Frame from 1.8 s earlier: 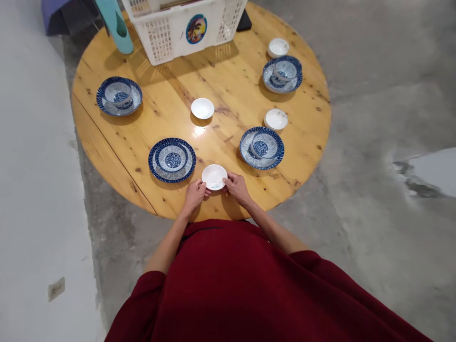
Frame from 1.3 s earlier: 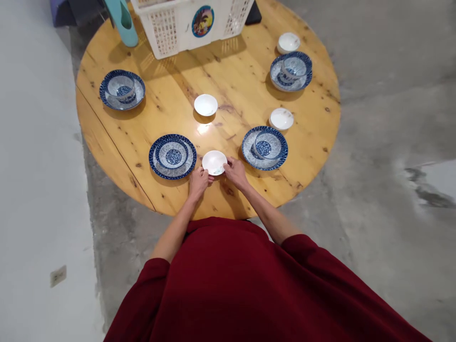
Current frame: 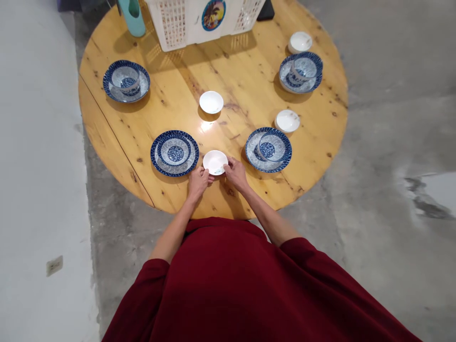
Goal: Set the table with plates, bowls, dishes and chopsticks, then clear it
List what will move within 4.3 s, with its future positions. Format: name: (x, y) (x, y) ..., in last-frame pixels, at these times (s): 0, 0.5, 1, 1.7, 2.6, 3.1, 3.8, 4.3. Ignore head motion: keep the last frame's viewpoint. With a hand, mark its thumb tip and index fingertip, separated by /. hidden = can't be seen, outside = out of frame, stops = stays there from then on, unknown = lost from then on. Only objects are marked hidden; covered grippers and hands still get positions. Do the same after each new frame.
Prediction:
left hand: (209, 169)/(209, 174) (209, 167)/(208, 171) (202, 186)/(201, 191) (199, 194)/(198, 196) (197, 204)/(199, 204) (138, 212)/(144, 210) (131, 205)/(139, 206) (120, 164)/(127, 166)
right hand: (225, 166)/(219, 160) (225, 164)/(219, 158) (236, 176)/(232, 175) (236, 180)/(232, 180) (237, 190)/(233, 186) (180, 224)/(181, 221) (160, 236)/(161, 232) unknown

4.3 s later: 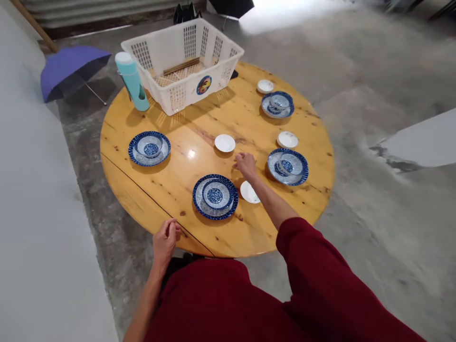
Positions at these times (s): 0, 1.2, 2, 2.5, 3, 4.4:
small white dish: (224, 143) (184, 176) (182, 174) (181, 173) (180, 173) (177, 171)
left hand: (175, 223)/(178, 222) (172, 176)/(170, 184) (172, 175)/(170, 181) (172, 174)/(172, 179) (172, 175)/(170, 180) (170, 174)/(168, 182)

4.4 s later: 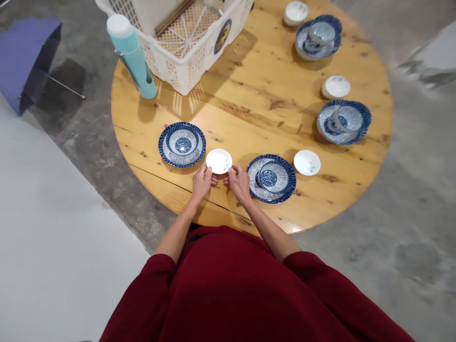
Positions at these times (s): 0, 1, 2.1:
left hand: (213, 167)/(211, 176) (169, 148)/(167, 143) (235, 209)/(236, 205)
right hand: (229, 169)/(228, 167) (233, 189)/(232, 184) (261, 222)/(252, 219)

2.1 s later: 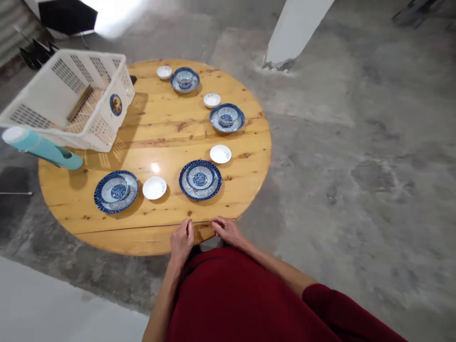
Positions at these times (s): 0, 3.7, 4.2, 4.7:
left hand: (189, 226)/(191, 222) (218, 60)/(220, 62) (198, 54)/(199, 57) (184, 65)/(184, 67)

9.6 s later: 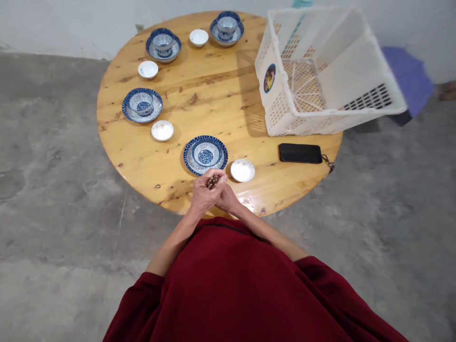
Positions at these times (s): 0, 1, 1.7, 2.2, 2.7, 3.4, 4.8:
bunch of wooden chopsticks: (212, 181) (215, 179) (213, 175) (196, 173) (235, 181) (237, 183) (239, 182)
pair of wooden chopsticks: hidden hidden hidden (267, 151) (242, 170) (242, 166) (242, 165)
left hand: (226, 177)/(225, 180) (225, 181)/(229, 178) (231, 177)/(227, 184) (212, 165)/(214, 168) (241, 184)/(237, 193) (246, 188)/(243, 195) (248, 187)/(244, 195)
right hand: (203, 194)/(205, 187) (220, 176)/(211, 176) (224, 172)/(217, 175) (289, 120)/(284, 126) (247, 141)/(249, 141) (241, 141)/(244, 143) (239, 144)/(241, 148)

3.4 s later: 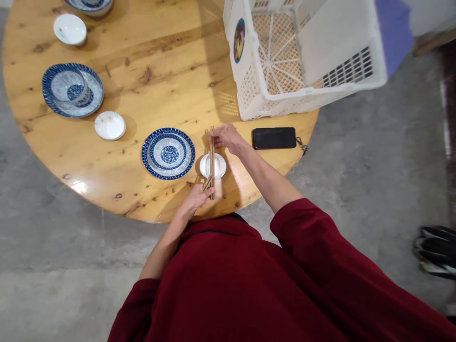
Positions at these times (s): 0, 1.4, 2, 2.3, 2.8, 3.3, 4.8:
bunch of wooden chopsticks: (207, 184) (209, 183) (210, 182) (210, 182) (197, 183) (147, 220) (142, 227)
left hand: (216, 189)/(214, 196) (219, 188)/(215, 196) (220, 188)/(216, 196) (219, 186)/(215, 195) (204, 185)/(202, 193) (160, 198)/(167, 204) (150, 215)/(155, 220)
right hand: (208, 134)/(211, 136) (206, 138)/(209, 143) (207, 139)/(209, 143) (206, 139)/(208, 143) (219, 136)/(219, 142) (225, 186)/(222, 185) (140, 237)/(126, 229)

